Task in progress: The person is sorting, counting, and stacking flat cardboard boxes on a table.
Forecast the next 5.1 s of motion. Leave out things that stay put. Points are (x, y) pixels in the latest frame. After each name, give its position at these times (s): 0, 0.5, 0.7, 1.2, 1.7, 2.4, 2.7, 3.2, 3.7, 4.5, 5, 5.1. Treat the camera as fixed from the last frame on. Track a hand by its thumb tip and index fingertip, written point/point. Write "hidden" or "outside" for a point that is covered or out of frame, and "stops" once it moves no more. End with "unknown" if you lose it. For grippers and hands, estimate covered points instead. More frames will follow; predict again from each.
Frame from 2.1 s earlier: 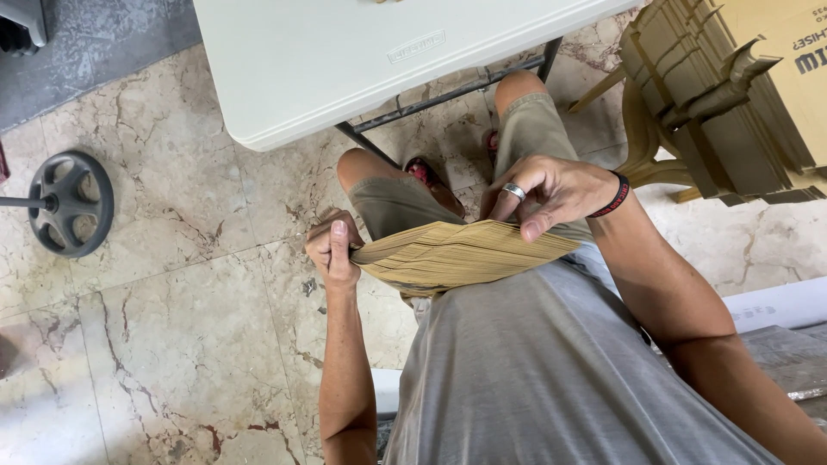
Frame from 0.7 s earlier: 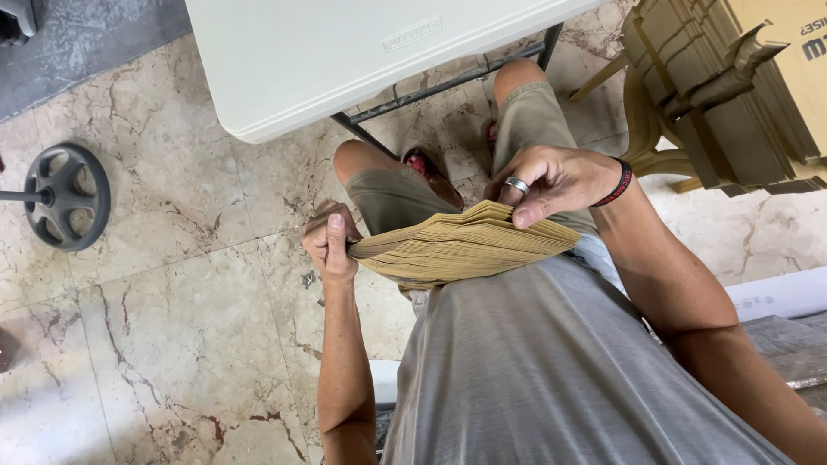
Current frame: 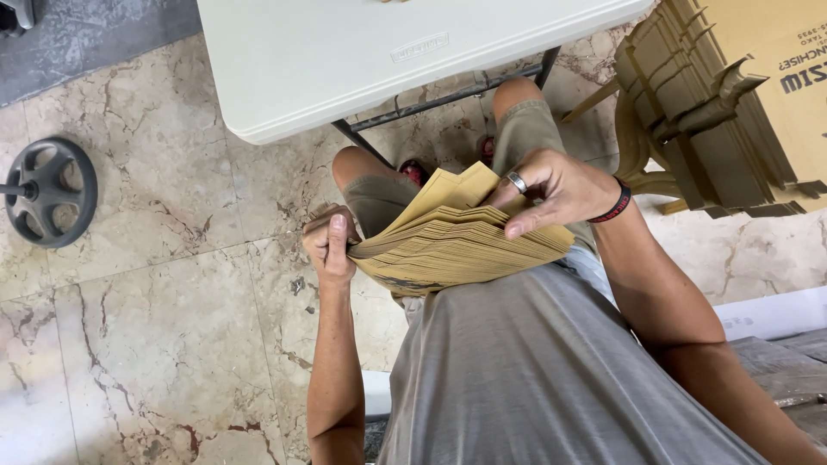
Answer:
bundle of flat printed cardboard boxes: (455, 240) (456, 236) (454, 235) (452, 237) (452, 233) (447, 232) (441, 232) (441, 231) (443, 229) (438, 230) (432, 227) (430, 228)
right hand: (501, 237)/(475, 217) (500, 209)/(464, 176) (505, 212)/(479, 215) (496, 240)/(474, 223) (486, 217)/(446, 181) (487, 234)/(464, 208) (486, 211)/(455, 201) (487, 235)/(461, 206) (488, 233)/(462, 205) (471, 246)/(444, 201) (471, 199)/(448, 183) (471, 192)/(440, 189)

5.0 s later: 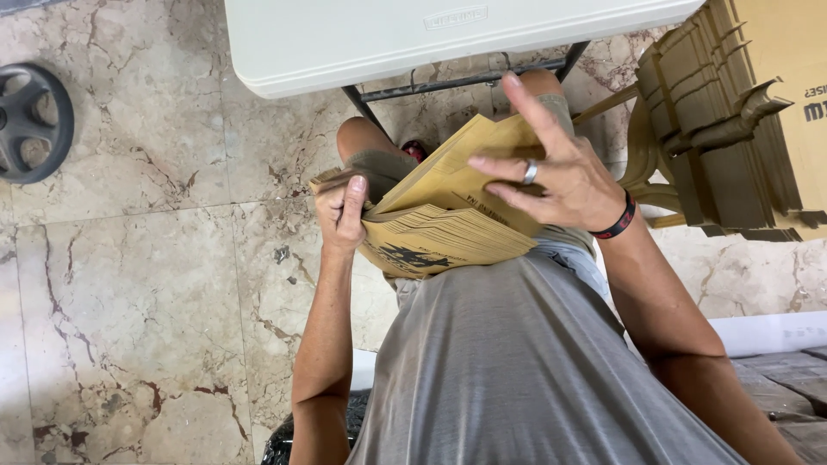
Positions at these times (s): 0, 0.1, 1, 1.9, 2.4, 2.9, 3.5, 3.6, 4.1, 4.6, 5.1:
bundle of flat printed cardboard boxes: (446, 207) (443, 207) (443, 205) (445, 204) (443, 203) (433, 197) stops
right hand: (491, 183)/(474, 161) (491, 175)/(462, 167) (482, 217)/(464, 160) (482, 210)/(465, 159) (470, 181)/(466, 144) (481, 235)/(446, 171) (474, 221)/(446, 171) (475, 220)/(447, 171) (463, 185)/(450, 164) (474, 244)/(443, 177) (467, 224)/(444, 175)

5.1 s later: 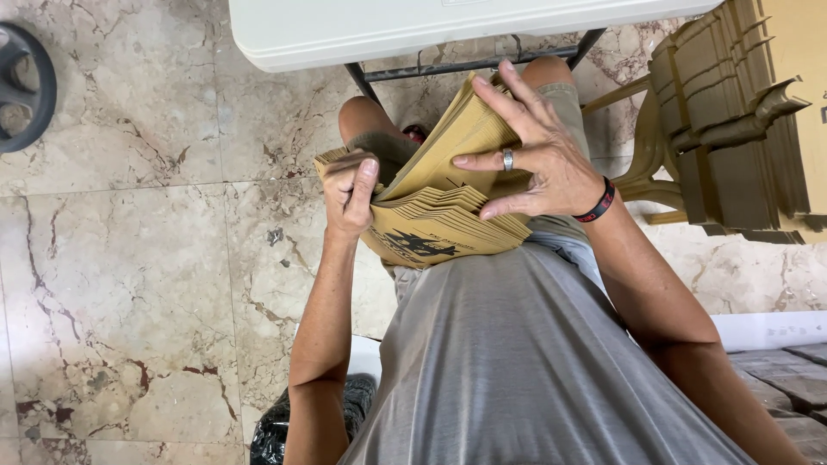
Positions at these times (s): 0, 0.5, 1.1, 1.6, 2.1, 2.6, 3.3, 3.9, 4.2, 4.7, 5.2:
bundle of flat printed cardboard boxes: (439, 189) (434, 191) (433, 190) (434, 190) (434, 191) (435, 189) (435, 192) (460, 179) (458, 184) (476, 189) (475, 185)
left hand: (374, 163)/(364, 198) (374, 163)/(369, 198) (374, 161)/(362, 197) (374, 162)/(365, 197) (377, 162)/(365, 198) (379, 162)/(366, 197) (380, 163)/(368, 197) (412, 103)/(401, 146) (492, 109)/(488, 122) (544, 97)/(512, 130) (554, 103)/(520, 104)
right hand: (479, 215)/(457, 162) (476, 179)/(441, 173) (467, 215)/(447, 171) (462, 183)/(445, 157) (463, 229)/(437, 184) (460, 213)/(440, 182) (473, 197)/(437, 191) (489, 155)/(490, 143) (543, 157)/(548, 132) (771, 147)/(807, 129) outside

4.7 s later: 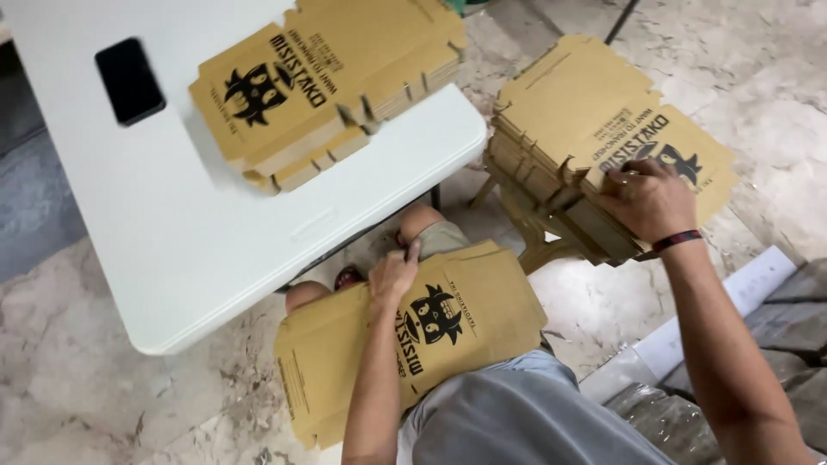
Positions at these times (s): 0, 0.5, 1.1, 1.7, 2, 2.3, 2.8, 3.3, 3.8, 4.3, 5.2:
bundle of flat printed cardboard boxes: (407, 338) (404, 336) (405, 335) (403, 336) (401, 338) (403, 338) (389, 368) (406, 338) (418, 328) (394, 315) (405, 326)
few flat printed cardboard box sheets: (610, 136) (613, 131) (621, 126) (614, 129) (621, 92) (545, 185) (417, 341) (401, 340) (419, 333) hidden hidden
left hand: (419, 241)/(410, 275) (424, 248)/(406, 252) (422, 251)/(411, 263) (419, 252)/(408, 261) (409, 251)/(403, 251) (400, 251)/(398, 245) (297, 346)/(314, 325) (296, 363)/(267, 356) (339, 351)/(311, 345) (292, 405)/(273, 404) (333, 393)/(282, 369)
right hand: (594, 200)/(607, 177) (620, 165)/(640, 180) (623, 195)/(625, 180) (619, 196)/(631, 193) (671, 142)/(660, 119) unknown

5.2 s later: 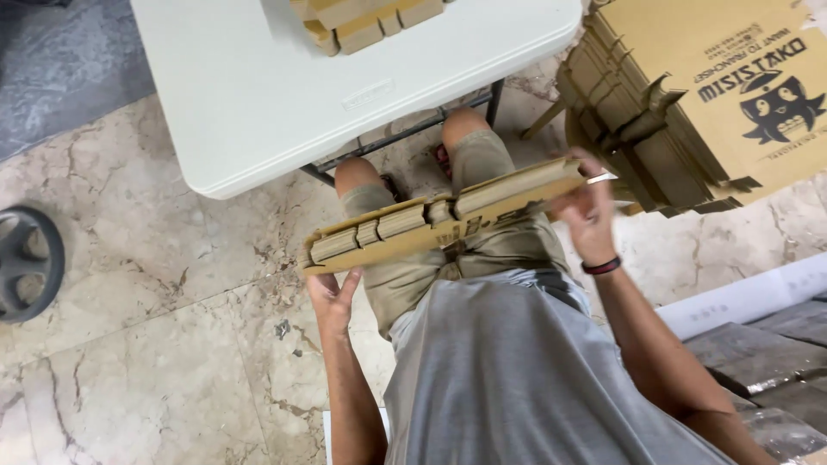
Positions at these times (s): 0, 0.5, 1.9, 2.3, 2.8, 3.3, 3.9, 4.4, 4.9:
bundle of flat printed cardboard boxes: (442, 222) (443, 223) outside outside outside outside outside outside outside
left hand: (360, 272)/(317, 241) (353, 267)/(302, 249) (199, 58)/(160, 25) (211, 57)/(143, 25) (202, 52)/(155, 17) (216, 67)/(164, 42) (211, 66)/(149, 23) (204, 79)/(168, 40) (177, 17)/outside
right hand: (550, 199)/(573, 147) (560, 209)/(577, 156) outside outside outside outside outside outside outside

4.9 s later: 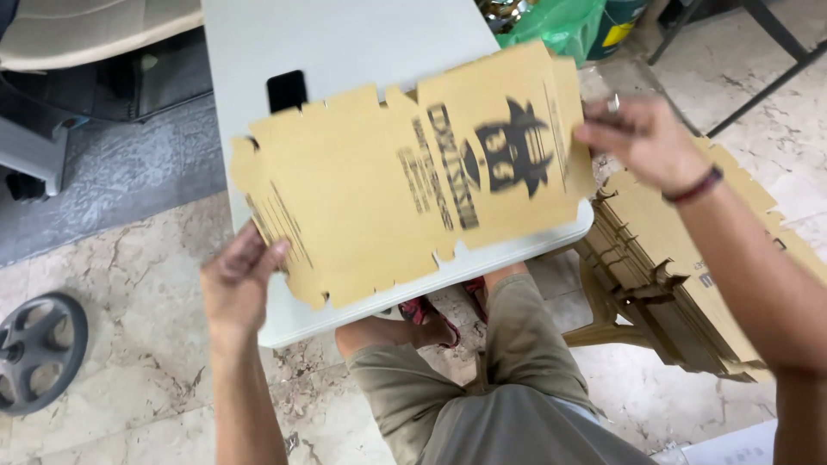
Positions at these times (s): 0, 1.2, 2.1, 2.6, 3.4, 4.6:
bundle of flat printed cardboard boxes: (413, 178) (459, 141) (460, 134) (458, 134) (460, 131) (444, 134)
left hand: (288, 243)/(270, 211) (364, 150)/(354, 158) (531, 26)/(504, 38) (517, 40)/(495, 35) (525, 40)/(501, 5) (675, 184)/(658, 170)
right hand: (578, 129)/(575, 120) (557, 69)/(583, 79) (575, 165)/(585, 144) (575, 160)/(581, 144) (582, 167)/(590, 143) outside

